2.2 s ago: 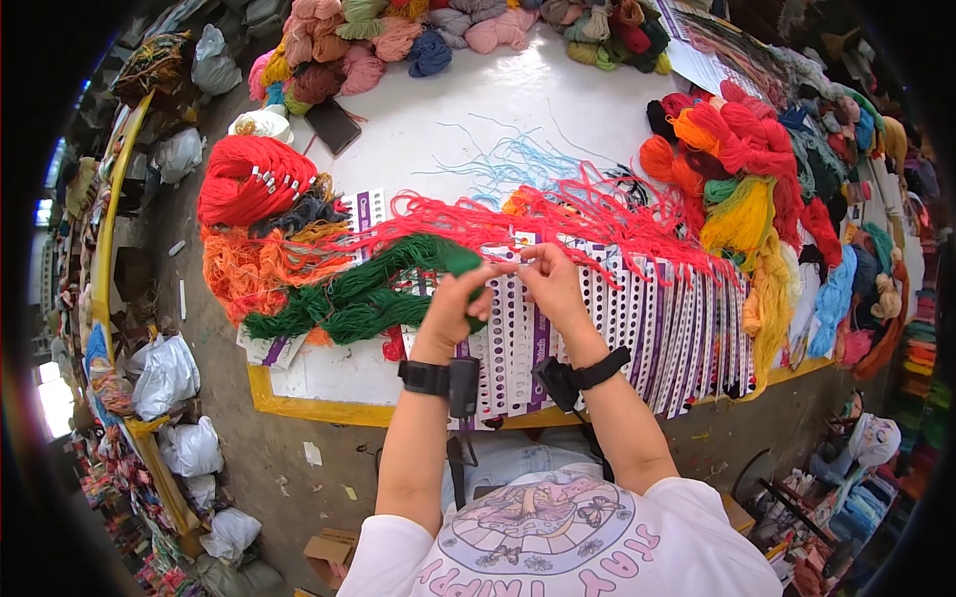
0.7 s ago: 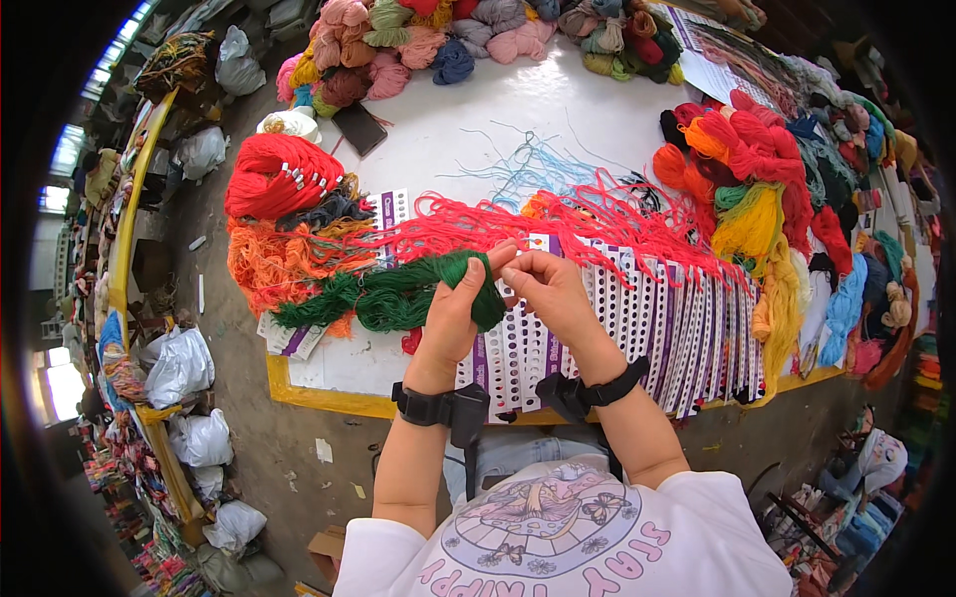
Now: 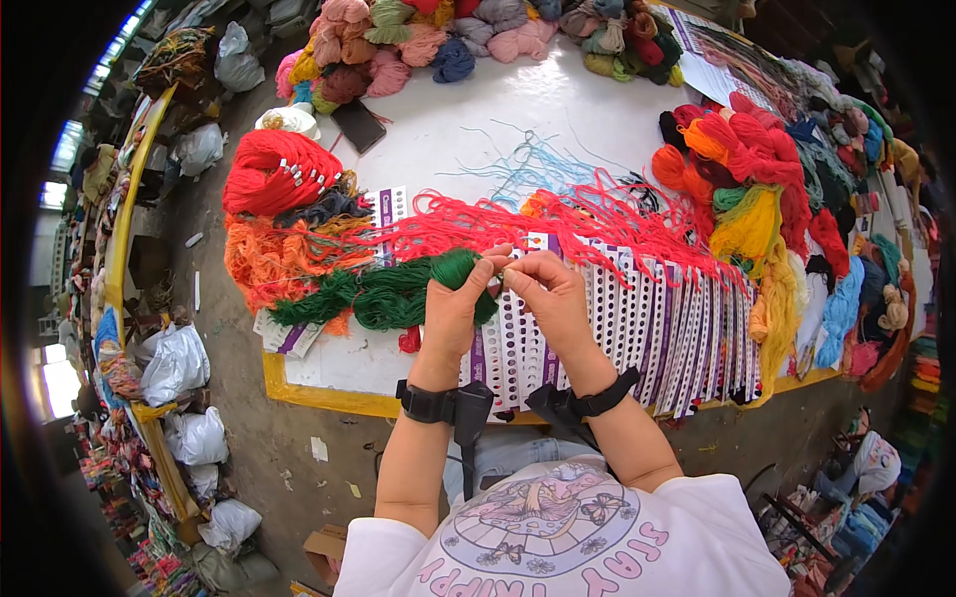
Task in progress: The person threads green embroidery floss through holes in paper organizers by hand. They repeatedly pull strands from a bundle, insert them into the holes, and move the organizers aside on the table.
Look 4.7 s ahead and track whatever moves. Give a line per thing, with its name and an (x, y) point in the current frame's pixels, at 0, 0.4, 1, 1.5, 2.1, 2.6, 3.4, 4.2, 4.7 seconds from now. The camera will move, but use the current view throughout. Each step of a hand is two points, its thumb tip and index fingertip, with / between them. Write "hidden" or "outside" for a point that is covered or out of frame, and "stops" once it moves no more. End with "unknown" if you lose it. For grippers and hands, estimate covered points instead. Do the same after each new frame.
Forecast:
green embroidery floss bundle: (400, 293) (344, 291) (416, 276) (415, 277) (353, 279) (418, 284) (422, 290) (422, 284) (427, 282)
left hand: (486, 260)/(500, 254) (370, 251)/(389, 247) (540, 256)/(536, 270) (503, 251)/(510, 251) (295, 237)/(304, 238) (496, 244)/(529, 244) (507, 262)/(521, 256) (517, 264)/(521, 260) (515, 259)/(519, 256)
right hand: (510, 279)/(507, 275) (809, 269)/(801, 265) (546, 257)/(549, 244) (549, 257)/(555, 248) (550, 262)/(555, 248) (517, 270)/(513, 268) (529, 275)/(524, 273) (528, 275)/(524, 275) (529, 272)/(525, 267)

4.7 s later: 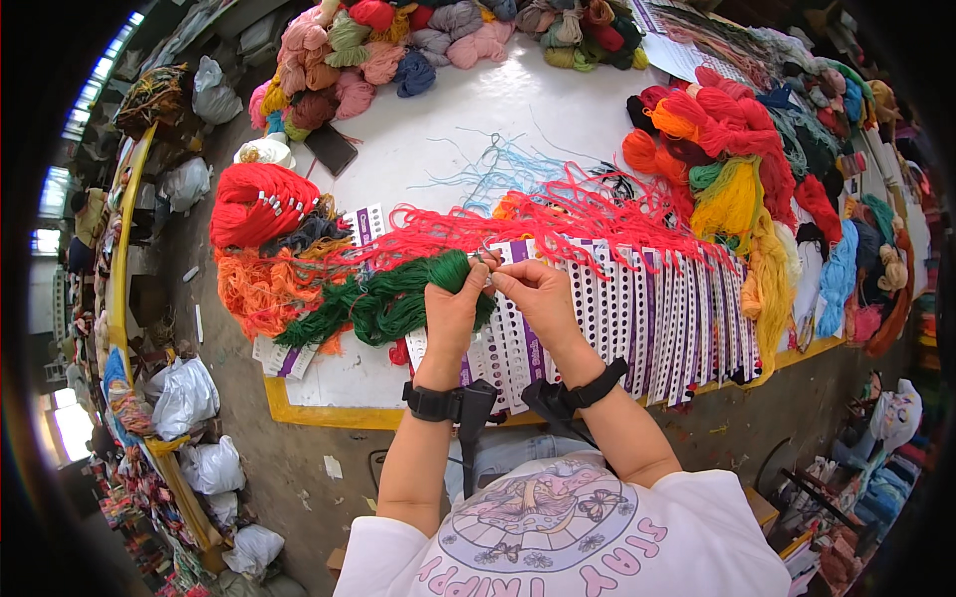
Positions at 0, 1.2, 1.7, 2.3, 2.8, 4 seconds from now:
green embroidery floss bundle: (400, 297) (398, 300) (396, 297) (402, 294) (365, 294) (417, 283)
left hand: (482, 265)/(488, 262) (476, 270)/(484, 267) (468, 263)/(482, 258) (476, 264)/(486, 262) (424, 258)/(438, 261) (496, 258)/(499, 263)
right hand: (498, 276)/(495, 271) (494, 277)/(494, 275) (498, 278)/(498, 269) (518, 273)/(512, 269) (723, 257)/(721, 252) (543, 268)/(547, 249)

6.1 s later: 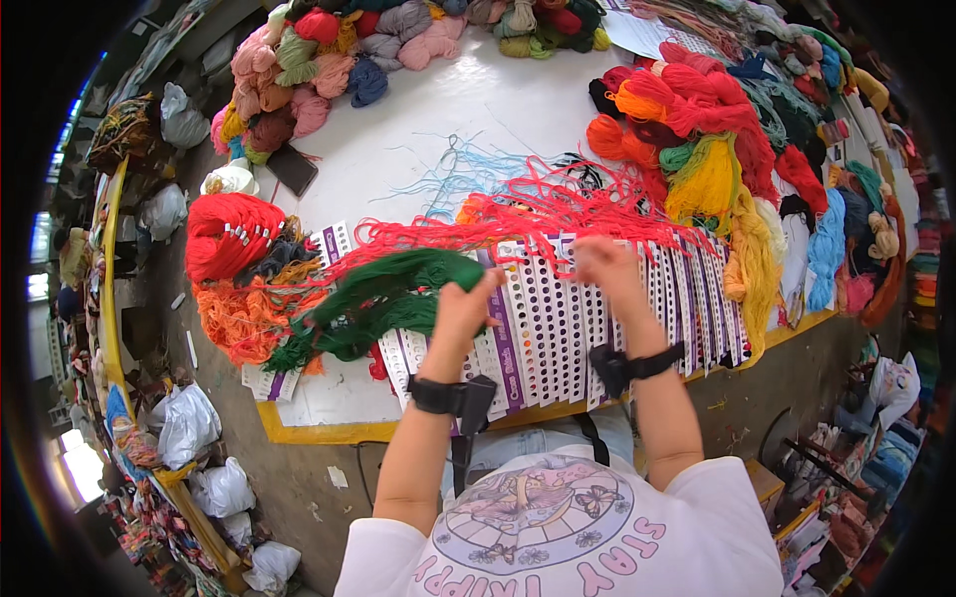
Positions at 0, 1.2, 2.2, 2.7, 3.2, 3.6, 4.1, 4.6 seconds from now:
green embroidery floss bundle: (373, 301) (382, 296) (404, 330) (416, 332) (405, 315) (409, 309) (418, 310) (358, 316)
left hand: (486, 275)/(490, 276) (360, 249)/(365, 256) (475, 260)/(509, 248) (487, 264)/(499, 265) (524, 266)/(520, 264) (530, 263)/(530, 270) (550, 277)/(548, 275) (330, 257)/(345, 253)
right hand: (590, 247)/(583, 243) (542, 262)/(545, 251) (520, 274)/(513, 275) (547, 261)/(541, 257) (604, 249)/(597, 243) (544, 261)/(545, 246) (548, 256)/(548, 247) (545, 253)/(546, 246)

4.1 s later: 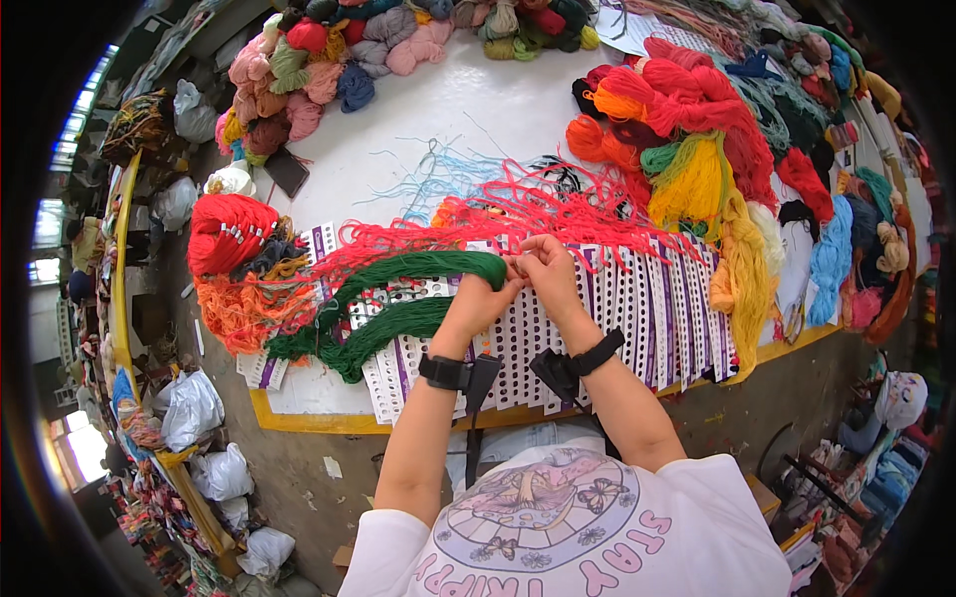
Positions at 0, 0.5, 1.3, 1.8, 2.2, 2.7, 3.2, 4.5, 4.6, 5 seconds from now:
green embroidery floss bundle: (385, 306) (331, 309) (373, 311) (382, 303) (392, 302) (391, 302) (393, 299) (377, 313) (375, 313) (392, 302)
left hand: (517, 279)/(516, 277) (307, 253)/(322, 250) (447, 255)/(474, 252) (481, 265)/(489, 264) (510, 276)/(505, 281) (514, 268)/(514, 276) (505, 275)/(501, 279) (471, 272)/(481, 263) (443, 264)/(456, 260) (511, 269)/(512, 266)
right hand: (519, 258)/(520, 249) (517, 255)/(520, 247) (506, 265)/(503, 260) (665, 259)/(664, 248) (534, 285)/(533, 266) (520, 266)/(525, 252) (529, 259)/(531, 252) (503, 273)/(498, 272) (558, 262)/(550, 255) (669, 255)/(666, 247)

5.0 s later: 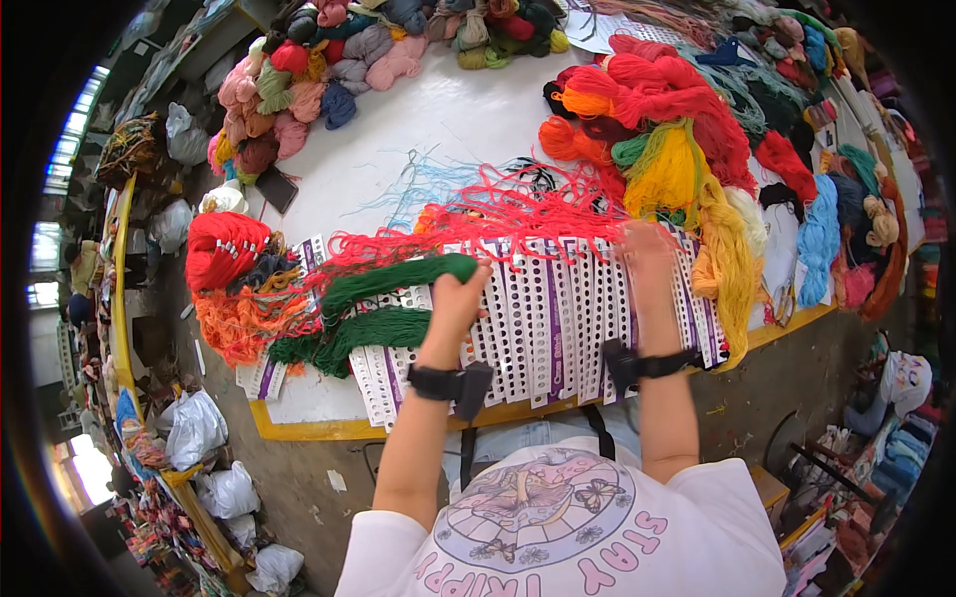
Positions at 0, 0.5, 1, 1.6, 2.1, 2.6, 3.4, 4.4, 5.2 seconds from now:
green embroidery floss bundle: (373, 309) (378, 310) (378, 305) (303, 317) (344, 319) (349, 320) (385, 309) (344, 301) (361, 327)
left hand: (484, 269)/(487, 267) (494, 276)/(493, 288) (490, 274)/(494, 277) (319, 268)/(350, 259) (404, 258)/(438, 249) (396, 259)/(413, 262) (515, 284)/(517, 282) (301, 274)/(316, 277) (438, 279)/(462, 265)
right hand: (639, 242)/(635, 235) (509, 270)/(513, 260) (514, 264)/(516, 258) (492, 262)/(492, 258) (445, 277)/(443, 278) (571, 248)/(560, 240) (532, 278)/(534, 263) (531, 268)/(535, 260) (468, 289)/(463, 293)

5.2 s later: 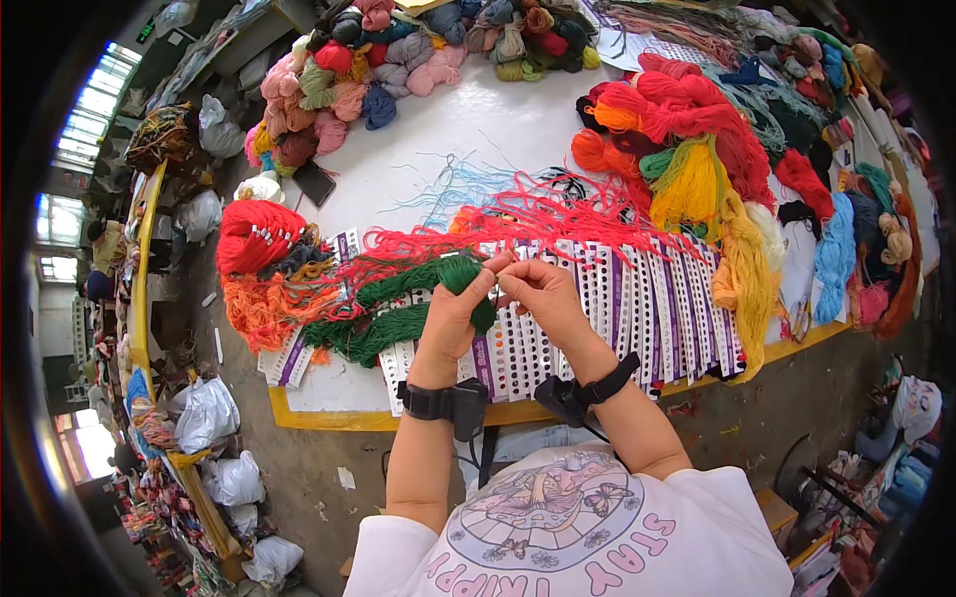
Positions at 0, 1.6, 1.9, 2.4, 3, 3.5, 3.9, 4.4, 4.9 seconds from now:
green embroidery floss bundle: (400, 306) (424, 298) (428, 290) (442, 286) (399, 294) (390, 279) (336, 284) (447, 289) (427, 277)
left hand: (479, 266)/(501, 257) (555, 273)/(549, 274) (556, 272)/(552, 277) (561, 277)/(559, 280) (341, 248)/(350, 250) (326, 229)/(342, 218) (273, 233)/(278, 235) (528, 247)/(554, 245) (362, 239)/(376, 230)
right hand: (505, 278)/(500, 282) (569, 270)/(567, 262) (564, 269)/(566, 256) (561, 264)/(563, 254) (560, 263)/(569, 253) (545, 271)/(554, 258) (565, 266)/(572, 258) (542, 282)/(538, 274) (791, 294)/(785, 284)

